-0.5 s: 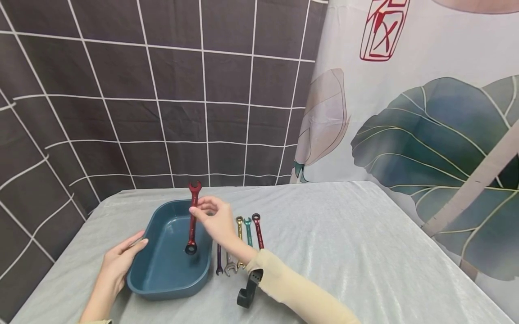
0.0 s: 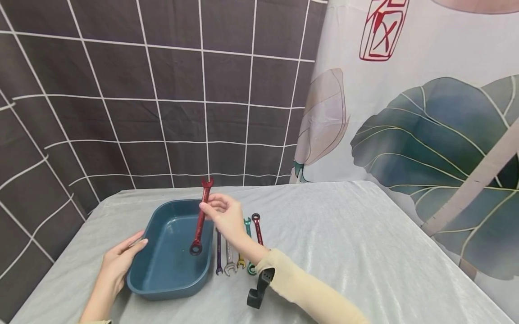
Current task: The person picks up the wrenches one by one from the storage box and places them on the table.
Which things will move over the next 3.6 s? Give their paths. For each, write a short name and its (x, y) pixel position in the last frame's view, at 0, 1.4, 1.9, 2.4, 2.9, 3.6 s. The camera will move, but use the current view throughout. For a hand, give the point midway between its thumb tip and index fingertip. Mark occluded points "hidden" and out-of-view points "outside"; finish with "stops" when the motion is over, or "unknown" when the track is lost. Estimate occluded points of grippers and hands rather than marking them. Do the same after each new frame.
large red combination wrench: (201, 218) (238, 222) (251, 221) (261, 222) (270, 224) (272, 231)
right hand: (204, 204) (242, 207) (254, 207) (264, 208) (270, 211) (271, 219)

